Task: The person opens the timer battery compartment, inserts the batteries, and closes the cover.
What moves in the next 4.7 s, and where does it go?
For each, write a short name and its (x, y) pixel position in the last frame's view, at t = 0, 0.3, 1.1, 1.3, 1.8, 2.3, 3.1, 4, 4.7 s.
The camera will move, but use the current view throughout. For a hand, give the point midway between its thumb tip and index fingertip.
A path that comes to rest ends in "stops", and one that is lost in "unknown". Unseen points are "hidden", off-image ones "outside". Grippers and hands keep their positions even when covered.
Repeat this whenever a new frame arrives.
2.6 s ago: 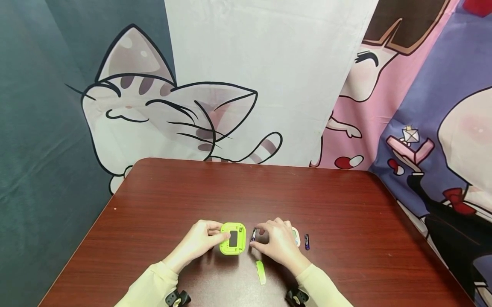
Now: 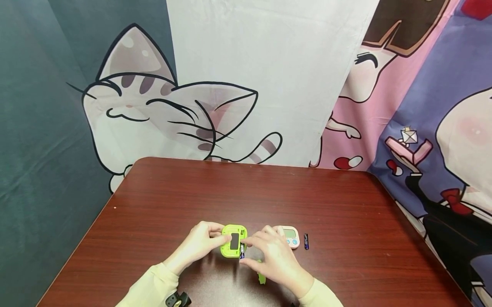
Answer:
green digital timer: (234, 241) (234, 242) (236, 252) (235, 254) (237, 254) (238, 256) (239, 254) (236, 248) (235, 248)
left hand: (231, 237) (231, 238) (233, 249) (233, 251) (233, 253) (235, 254) (236, 253) (233, 244) (232, 244)
right hand: (240, 255) (241, 253) (240, 253) (240, 256) (239, 259) (241, 260) (241, 257) (251, 254) (257, 264)

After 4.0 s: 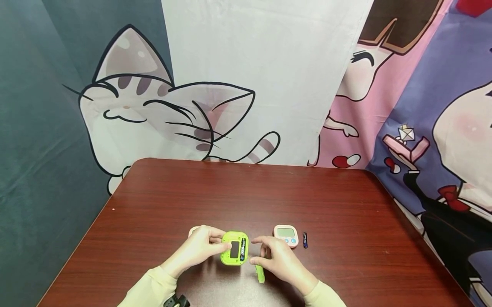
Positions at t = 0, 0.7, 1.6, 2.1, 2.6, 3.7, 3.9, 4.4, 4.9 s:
green digital timer: (234, 248) (234, 247) (233, 248) (233, 249) (234, 249) (235, 252) (236, 253) (236, 256) (238, 260)
green battery cover: (260, 272) (260, 272) (259, 263) (261, 259) (255, 251) (250, 254) (249, 254) (245, 258) (246, 262)
left hand: (231, 244) (230, 244) (229, 245) (230, 245) (230, 245) (232, 249) (232, 250) (233, 254) (235, 259)
right hand: (249, 254) (256, 263) (257, 268) (258, 260) (254, 250) (247, 252) (246, 253) (245, 254) (244, 259)

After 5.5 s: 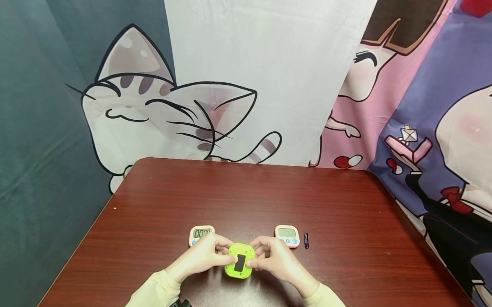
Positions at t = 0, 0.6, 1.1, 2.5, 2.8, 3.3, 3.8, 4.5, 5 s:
green digital timer: (240, 260) (241, 259) (244, 256) (240, 250) (240, 251) (240, 254) (241, 254) (244, 250) (243, 247)
left hand: (237, 259) (240, 259) (242, 257) (234, 254) (230, 255) (230, 256) (231, 256) (233, 253) (235, 249)
right hand: (246, 260) (248, 260) (250, 257) (244, 256) (244, 253) (244, 253) (242, 256) (245, 251) (245, 250)

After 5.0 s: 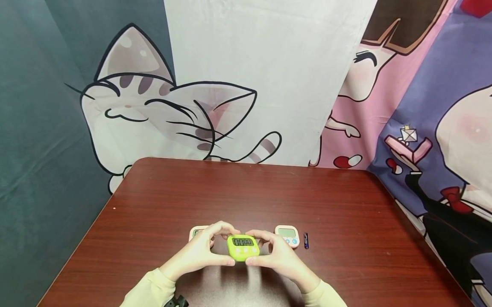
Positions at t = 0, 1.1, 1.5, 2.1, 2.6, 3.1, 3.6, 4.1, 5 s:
green digital timer: (243, 247) (246, 239) (244, 239) (243, 236) (243, 236) (244, 236) (250, 237) stops
left hand: (235, 249) (238, 248) (239, 246) (238, 245) (237, 245) (237, 243) (247, 227) (267, 231) (283, 242)
right hand: (245, 250) (246, 247) (248, 245) (248, 242) (248, 241) (247, 241) (252, 234) (278, 235) (289, 239)

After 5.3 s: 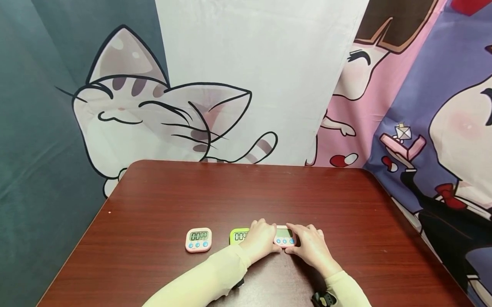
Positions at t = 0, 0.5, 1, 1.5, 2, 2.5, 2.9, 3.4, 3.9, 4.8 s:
pink digital timer: (284, 236) (281, 236) (277, 232) (274, 230) (269, 229) (267, 227) (263, 228) (262, 229) (260, 233) (261, 238)
left hand: (278, 244) (274, 242) (272, 236) (270, 233) (264, 226) (260, 225) (258, 226) (257, 227) (256, 229) (257, 235)
right hand: (286, 240) (282, 238) (279, 234) (275, 233) (271, 232) (268, 231) (270, 234) (269, 234) (267, 231) (265, 243)

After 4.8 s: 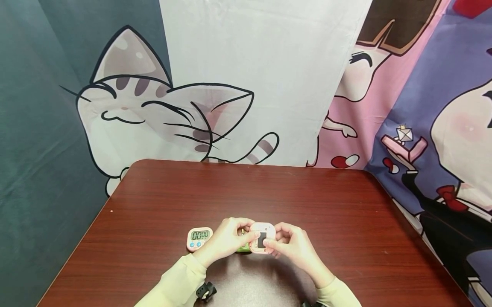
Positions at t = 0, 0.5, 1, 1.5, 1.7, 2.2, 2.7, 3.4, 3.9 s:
pink battery cover: (271, 239) (271, 242) (270, 243) (270, 244) (272, 245) (271, 244) (274, 237) (276, 243) (272, 269)
right hand: (266, 242) (268, 247) (267, 248) (267, 250) (268, 250) (266, 247) (269, 234) (273, 235) (269, 263)

